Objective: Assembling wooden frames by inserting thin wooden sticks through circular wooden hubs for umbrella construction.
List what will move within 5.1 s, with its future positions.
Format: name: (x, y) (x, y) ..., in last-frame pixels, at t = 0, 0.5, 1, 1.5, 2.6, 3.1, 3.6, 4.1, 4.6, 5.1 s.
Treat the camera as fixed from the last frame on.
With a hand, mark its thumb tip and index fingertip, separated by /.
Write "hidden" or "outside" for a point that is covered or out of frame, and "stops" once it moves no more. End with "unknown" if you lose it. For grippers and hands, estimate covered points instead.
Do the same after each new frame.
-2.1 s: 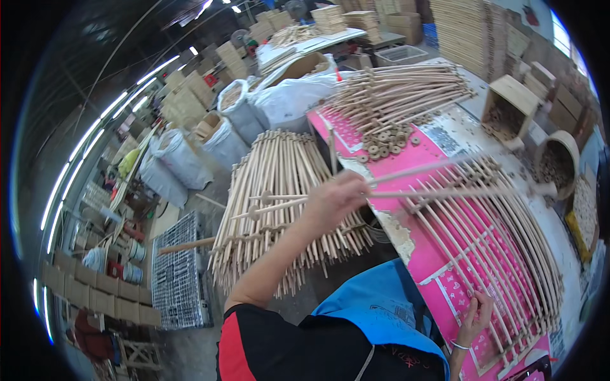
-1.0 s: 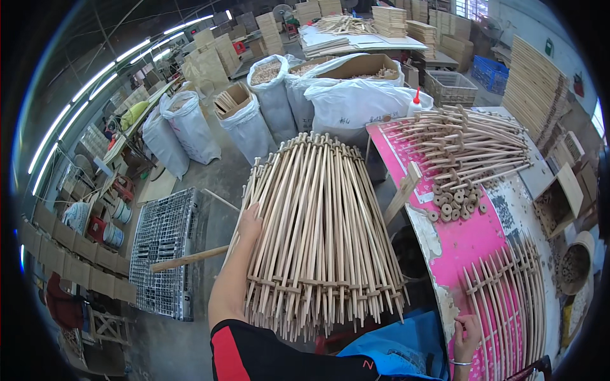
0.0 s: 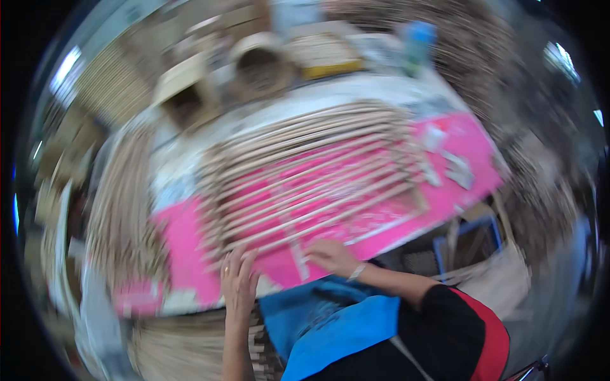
pair of wooden sticks with round hubs: (319, 221) (319, 221) (319, 220) (187, 313) outside hidden hidden hidden hidden hidden
pair of wooden sticks with round hubs: (313, 202) (313, 202) (313, 202) (313, 202) (313, 202) (313, 202) (313, 202) (309, 204) (278, 218) outside
left hand: (256, 274)/(252, 254) (282, 242)/(282, 227) (282, 253)/(282, 244) (194, 370)/(186, 365) outside outside (271, 235)/(271, 218) (285, 221)/(285, 211) (259, 246)/(257, 235) outside
right hand: (309, 258)/(306, 254) (297, 259)/(299, 257) (305, 262)/(304, 259) (315, 252)/(312, 252) (318, 249)/(317, 248) (316, 255)/(316, 254) (313, 262)/(311, 259) (310, 263)/(308, 260) (314, 258)/(311, 256) (308, 250)/(301, 244)

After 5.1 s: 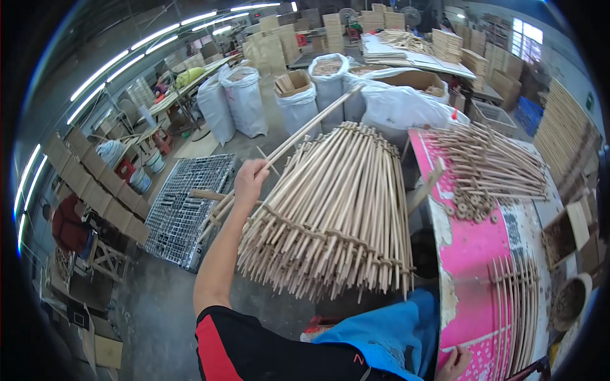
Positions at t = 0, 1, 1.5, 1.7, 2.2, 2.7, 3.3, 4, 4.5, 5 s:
pair of wooden sticks with round hubs: (272, 159) (264, 201) (264, 211) (264, 211) hidden hidden hidden hidden hidden hidden
single thin wooden stick: (267, 160) (267, 160) (267, 160) (267, 160) (267, 160) (267, 160) (267, 160) (267, 160) (265, 168) (263, 176)
left hand: (267, 172)/(265, 164) (263, 212)/(260, 207) (261, 218)/(262, 213) (262, 220)/(262, 213) (244, 217)/(241, 213) (217, 280)/(208, 276) (236, 367)/(230, 363) (217, 350)/(219, 348) (234, 196)/(239, 184) (268, 174)/(270, 175)
right hand: (456, 351)/(461, 346) (456, 350)/(460, 343) (463, 348)/(468, 345) (463, 346)/(469, 344) (463, 347)/(466, 345) (447, 347)/(453, 336) (446, 343)/(452, 333) (323, 277)/(320, 269) (255, 275)/(255, 271) (227, 275)/(230, 271)

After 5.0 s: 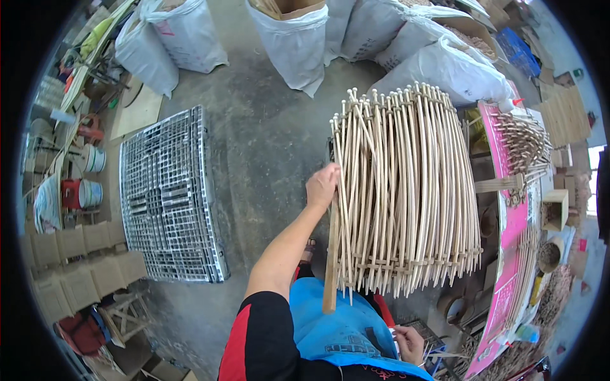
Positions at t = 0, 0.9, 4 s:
single thin wooden stick: (335, 179) (328, 141) (336, 139)
left hand: (338, 172)/(337, 170) (321, 130)/(321, 132) (396, 313)/(391, 304)
right hand: (399, 334)/(396, 329) (377, 336)/(376, 329) unknown

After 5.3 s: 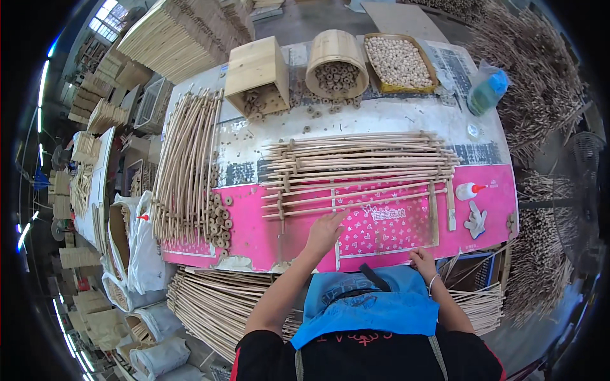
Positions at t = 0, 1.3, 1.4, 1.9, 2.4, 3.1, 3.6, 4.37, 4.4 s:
pair of wooden sticks with round hubs: (357, 181) (357, 181) (357, 181) (359, 183) (243, 272) (239, 344) (242, 339) hidden hidden
left hand: (343, 227)/(347, 210) (355, 170)/(367, 157) (354, 170)/(368, 157) (359, 178)/(374, 164) (238, 311)/(222, 301) (235, 359)/(226, 358) (236, 349)/(230, 349) (218, 317)/(206, 312) (223, 306)/(212, 300)
right hand: (410, 254)/(409, 255) (401, 241)/(398, 243) (402, 241)/(398, 243) (405, 239)/(403, 240) (411, 228)/(412, 230) (357, 235)/(358, 235) (359, 230)/(360, 225) (368, 261)/(372, 260) (373, 261)/(378, 261)

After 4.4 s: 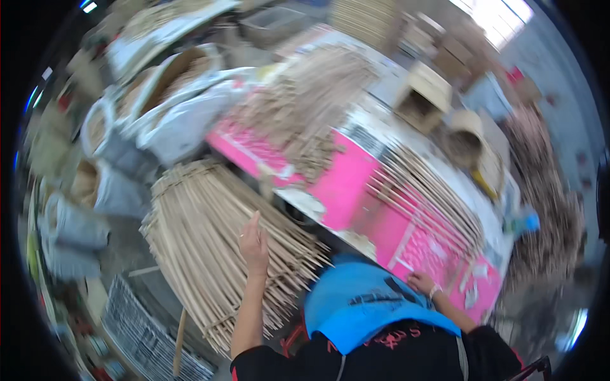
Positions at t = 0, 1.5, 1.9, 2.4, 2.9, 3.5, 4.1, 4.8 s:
pair of wooden sticks with round hubs: (419, 219) (399, 247) (237, 282) (190, 267) (193, 258) hidden hidden hidden
left hand: (262, 233)/(256, 217) (396, 251)/(398, 248) (243, 299)/(241, 291) (199, 278)/(188, 267) (201, 275)/(192, 260) (199, 274)/(195, 264) (240, 275)/(232, 264) (339, 239)/(340, 223)
right hand: (407, 280)/(406, 282) (425, 302)/(423, 300) (404, 269)/(401, 268) (397, 263)/(395, 262) (402, 273)/(401, 271) (393, 295)/(391, 293) (405, 277)/(403, 277) (416, 286)/(413, 285)

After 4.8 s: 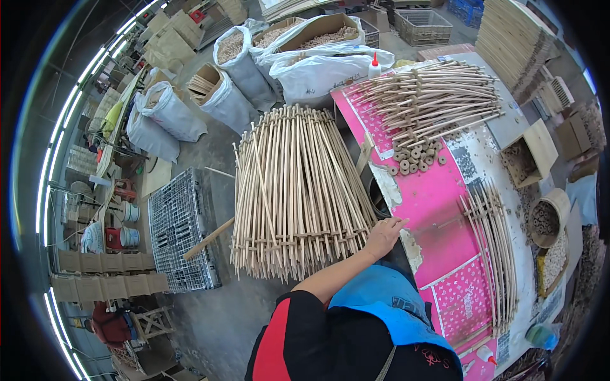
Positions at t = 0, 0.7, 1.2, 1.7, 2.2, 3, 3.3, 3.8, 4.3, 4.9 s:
left hand: (398, 234)/(407, 219) (477, 263)/(488, 263) (480, 262)/(485, 260) (481, 262)/(488, 258) (437, 261)/(443, 248) (319, 270)/(317, 259) (324, 294)/(322, 287) (252, 277)/(254, 277) (248, 235)/(243, 234) (240, 238)/(236, 235)
right hand: (429, 326)/(428, 323) (415, 354)/(416, 351) (410, 356)/(409, 354) (420, 349)/(419, 346) (444, 315)/(442, 312) (409, 270)/(407, 268) (410, 264)/(408, 262) (430, 267)/(429, 266) (418, 272)/(417, 271) (401, 270)/(401, 271)

